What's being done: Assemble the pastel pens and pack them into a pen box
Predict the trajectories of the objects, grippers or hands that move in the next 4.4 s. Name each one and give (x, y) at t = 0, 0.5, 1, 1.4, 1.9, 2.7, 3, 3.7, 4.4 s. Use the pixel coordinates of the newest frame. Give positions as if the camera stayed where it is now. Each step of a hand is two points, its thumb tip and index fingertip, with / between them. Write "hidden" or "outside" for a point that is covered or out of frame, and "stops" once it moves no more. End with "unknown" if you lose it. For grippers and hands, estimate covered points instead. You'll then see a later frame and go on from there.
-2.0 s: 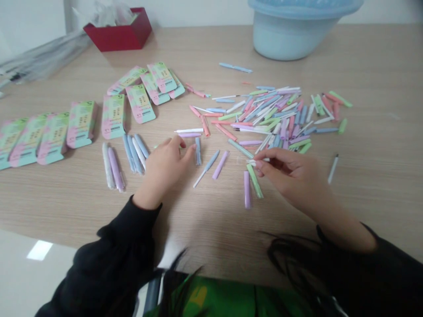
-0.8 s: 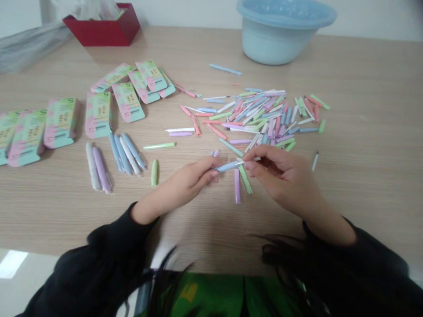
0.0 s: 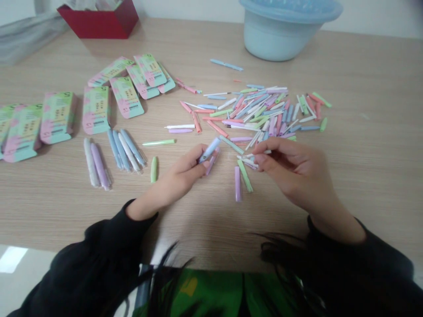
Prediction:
blue pen barrel: (210, 151) (209, 165) (209, 166) (212, 170) (226, 171) (212, 157) (194, 152) (165, 152) (161, 152)
white pen refill: (255, 155) (230, 169) (232, 170) (233, 172) (252, 159) (239, 162) (242, 168) (242, 170) hidden
left hand: (213, 162)/(216, 163) (228, 173)/(229, 185) (229, 174)/(230, 184) (231, 176)/(233, 188) (230, 178)/(232, 186) (219, 167)/(230, 176) (201, 153)/(216, 155) (171, 149)/(179, 161) (168, 144)/(172, 159)
right hand: (254, 158)/(250, 157) (240, 169)/(222, 169) (236, 176)/(220, 163) (232, 176)/(219, 174) (253, 160)/(252, 163) (242, 164)/(237, 149) (238, 169)/(231, 169) (231, 166)/(220, 169) (219, 158)/(215, 162)

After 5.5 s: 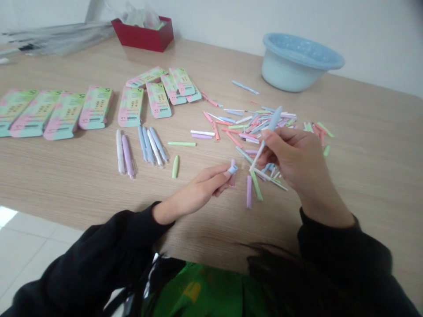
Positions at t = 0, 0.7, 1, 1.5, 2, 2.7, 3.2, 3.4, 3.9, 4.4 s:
blue pen front section with refill: (273, 123) (258, 152) (260, 155) (259, 160) (256, 164) (267, 162) (275, 161) (267, 163) (262, 162) (259, 164)
left hand: (235, 172)/(227, 191) (238, 176)/(234, 189) (240, 183)/(246, 190) (242, 176)/(244, 191) (241, 180)/(251, 182) (243, 182)/(243, 183) (241, 176)/(234, 183) (232, 161)/(230, 182) (239, 176)/(235, 186) (235, 169)/(231, 172)
right hand: (260, 131)/(263, 151) (244, 162)/(238, 171) (248, 168)/(233, 172) (242, 174)/(227, 172) (236, 181)/(227, 176) (247, 171)/(245, 168) (255, 169)/(251, 164) (249, 170)/(243, 167) (245, 168)/(239, 166) (242, 168)/(236, 166)

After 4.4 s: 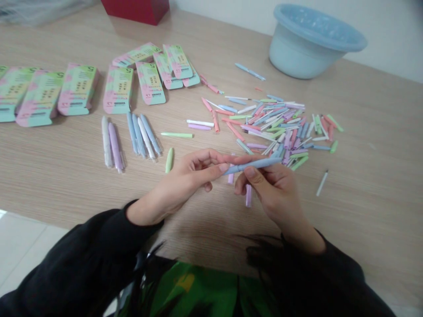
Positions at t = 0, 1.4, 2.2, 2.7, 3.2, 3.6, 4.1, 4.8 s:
blue pen barrel: (230, 170) (221, 181) (228, 167) (237, 180) (234, 176) (239, 175) (245, 192) (254, 205)
blue pen front section with refill: (264, 163) (260, 161) (270, 163) (275, 163) (272, 159) (275, 159) (267, 165) (266, 172)
left hand: (234, 167)/(229, 170) (234, 167)/(238, 193) (236, 168)/(236, 179) (241, 183)/(244, 200) (247, 180)/(241, 193) (242, 176)/(234, 194) (251, 221)/(278, 185) (247, 247)/(286, 191)
right hand: (243, 166)/(236, 163) (243, 166)/(235, 163) (247, 163)/(241, 162) (271, 161)/(253, 168) (262, 157)/(249, 164) (265, 158)/(252, 166) (273, 142)/(267, 154) (266, 148)/(266, 158)

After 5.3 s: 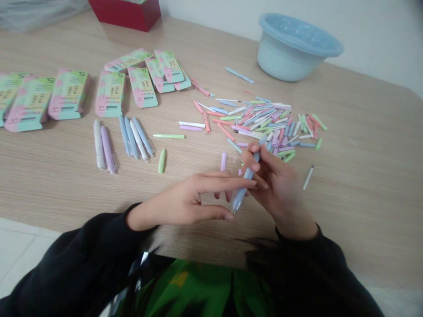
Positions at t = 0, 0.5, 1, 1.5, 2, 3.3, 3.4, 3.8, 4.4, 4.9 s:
blue pen barrel: (240, 195) (225, 188) (127, 180) (69, 165) (91, 161) (90, 166) stops
blue pen front section with refill: (255, 158) (245, 157) (126, 146) (61, 145) (88, 142) stops
left hand: (237, 223)/(264, 188) (230, 207)/(238, 206) (129, 194)/(136, 169) (69, 163)/(64, 148) (92, 156)/(91, 148) (118, 154)/(124, 150) (125, 156)/(131, 150) (128, 156)/(135, 148) (149, 154)/(148, 155) (162, 159)/(156, 168)
right hand: (258, 143)/(253, 152) (237, 161)/(230, 174) (227, 185)/(221, 189) (197, 188)/(194, 200) (172, 176)/(164, 185) unknown

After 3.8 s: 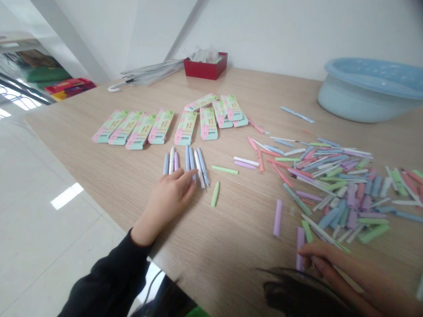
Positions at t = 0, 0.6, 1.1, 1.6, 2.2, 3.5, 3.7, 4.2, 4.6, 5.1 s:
green pen front section: (215, 194) (215, 194) (219, 185) (234, 189) (235, 199) hidden hidden hidden (219, 179) (219, 179)
green pen barrel: (225, 170) (225, 170) (222, 168) (279, 178) (254, 192) (243, 168) (245, 166) (243, 163) stops
white pen refill: hidden hidden hidden hidden hidden hidden hidden (349, 249) (344, 245) (357, 262)
left hand: (193, 181)/(197, 174) (210, 183)/(206, 183) (219, 190)/(211, 197) (241, 188)/(241, 201) (254, 203)/(239, 219) (241, 174)/(235, 166) (245, 177)/(247, 159) (252, 178)/(249, 161) (279, 203)/(279, 206) (311, 223)/(315, 216)

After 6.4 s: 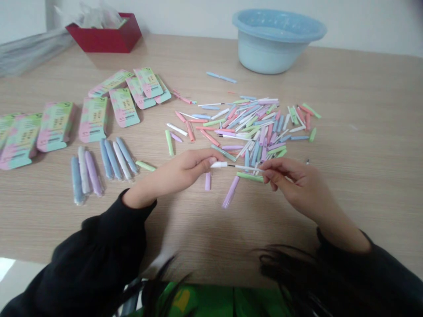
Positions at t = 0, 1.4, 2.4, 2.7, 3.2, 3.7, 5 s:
white pen front section: (219, 165) (177, 147) (196, 170) (196, 170) (199, 172) stops
white pen refill: (249, 168) (248, 157) (235, 170) stops
left hand: (218, 160)/(225, 168) (189, 148)/(190, 155) (195, 175)/(194, 160) (193, 175)/(194, 163) (191, 104)/(195, 111) (212, 109)/(213, 111) (237, 113)/(233, 111)
right hand: (264, 172)/(258, 173) (258, 162)/(251, 159) (220, 122)/(224, 128) (217, 128)/(222, 131) (259, 123)/(254, 121) (298, 132)/(286, 134) (297, 163)/(289, 163)

